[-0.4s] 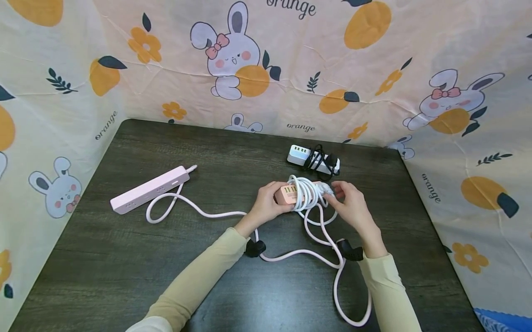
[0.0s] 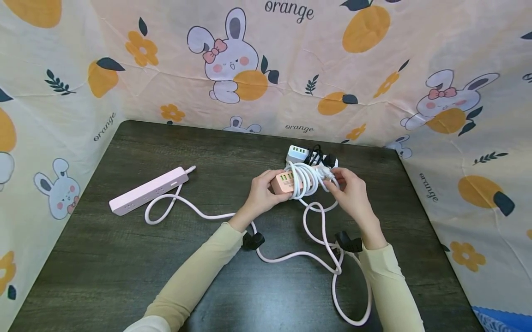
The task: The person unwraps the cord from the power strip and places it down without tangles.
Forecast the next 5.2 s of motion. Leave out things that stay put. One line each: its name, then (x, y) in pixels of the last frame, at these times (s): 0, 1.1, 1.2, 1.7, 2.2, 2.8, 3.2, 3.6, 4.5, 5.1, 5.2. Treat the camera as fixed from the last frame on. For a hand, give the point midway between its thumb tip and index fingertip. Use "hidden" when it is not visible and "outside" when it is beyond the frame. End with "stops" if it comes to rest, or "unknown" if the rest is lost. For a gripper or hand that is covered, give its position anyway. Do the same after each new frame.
peach power strip with white cord: (303, 179) (268, 158) (266, 157) (258, 154) (260, 159) (263, 163) (265, 164) (265, 165) stops
left hand: (288, 184) (247, 160) (243, 158) (233, 156) (236, 161) (241, 165) (243, 166) (243, 167) (244, 167) (247, 169) (248, 170)
right hand: (328, 177) (303, 147) (299, 146) (281, 154) (285, 160) (286, 163) stops

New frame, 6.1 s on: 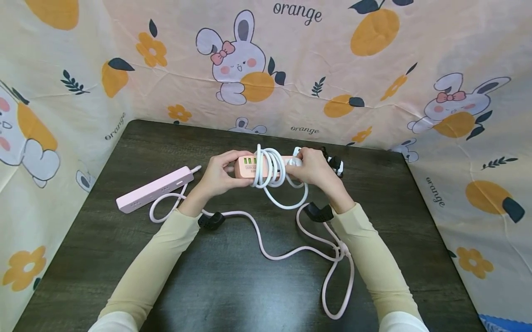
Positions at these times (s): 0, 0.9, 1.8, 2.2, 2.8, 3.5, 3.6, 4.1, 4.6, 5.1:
peach power strip with white cord: (271, 167) (273, 171) (273, 170) (272, 168) (256, 152) (262, 166) (262, 166) (249, 151) (237, 142) (238, 144)
left hand: (251, 168) (253, 172) (254, 171) (252, 169) (236, 156) (241, 167) (241, 167) (228, 154) (215, 146) (216, 148)
right hand: (290, 166) (293, 167) (292, 167) (293, 165) (292, 175) (341, 146) (348, 145) (363, 160) (347, 183) (347, 195)

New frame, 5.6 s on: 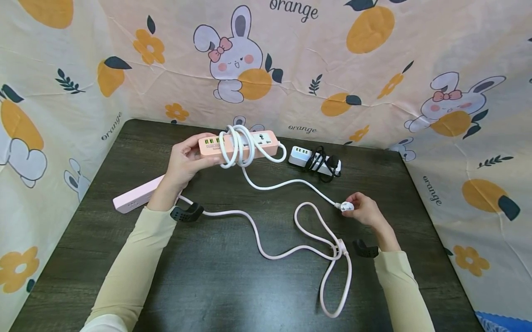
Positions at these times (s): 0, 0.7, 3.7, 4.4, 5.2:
right hand: (346, 209) (341, 215) (264, 143) (291, 162) (356, 133)

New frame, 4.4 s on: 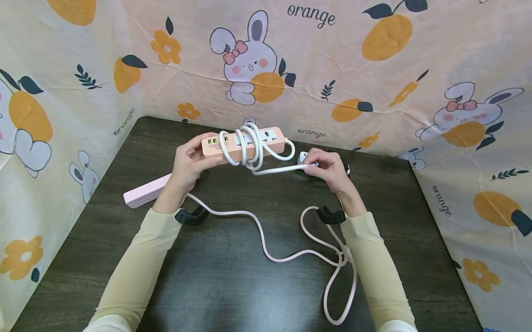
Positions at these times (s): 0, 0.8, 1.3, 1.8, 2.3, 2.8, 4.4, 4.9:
peach power strip with white cord: (244, 145) (244, 154) (239, 148) (239, 147) (241, 147) (239, 146) (257, 154) (261, 155)
left hand: (219, 147) (218, 154) (214, 151) (214, 150) (217, 150) (215, 148) (232, 154) (236, 154)
right hand: (302, 166) (368, 140) (413, 164) (385, 202) (360, 230) (348, 236) (258, 165) unknown

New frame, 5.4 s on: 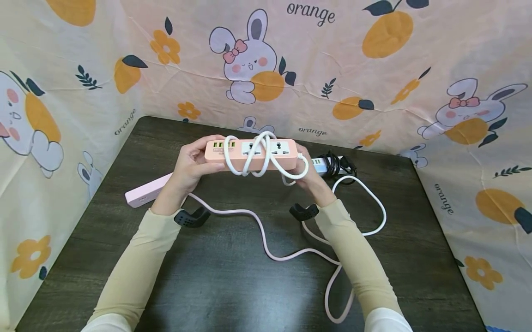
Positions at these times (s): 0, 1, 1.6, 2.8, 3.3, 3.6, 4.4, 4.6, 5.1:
peach power strip with white cord: (251, 154) (239, 146) (235, 144) (235, 154) (227, 152) (214, 149) (200, 133) (200, 132) (207, 134)
left hand: (224, 153) (210, 147) (209, 146) (210, 152) (203, 151) (191, 148) (178, 137) (179, 136) (185, 137)
right hand: (281, 146) (317, 143) (363, 161) (415, 160) (452, 171) (472, 181) (430, 195) (423, 200) (400, 210)

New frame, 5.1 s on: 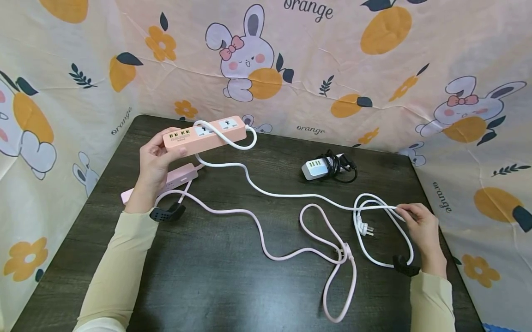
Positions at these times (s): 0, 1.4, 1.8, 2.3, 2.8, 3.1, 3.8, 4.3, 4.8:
peach power strip with white cord: (205, 136) (221, 141) (222, 141) (224, 145) (213, 150) (198, 145) (158, 141) (151, 150) (150, 154)
left hand: (181, 139) (196, 143) (197, 143) (198, 146) (187, 149) (174, 146) (139, 145) (135, 152) (133, 158)
right hand: (399, 209) (278, 181) (238, 174) (245, 164) (292, 133) (317, 138) (302, 191) (282, 194) (277, 202)

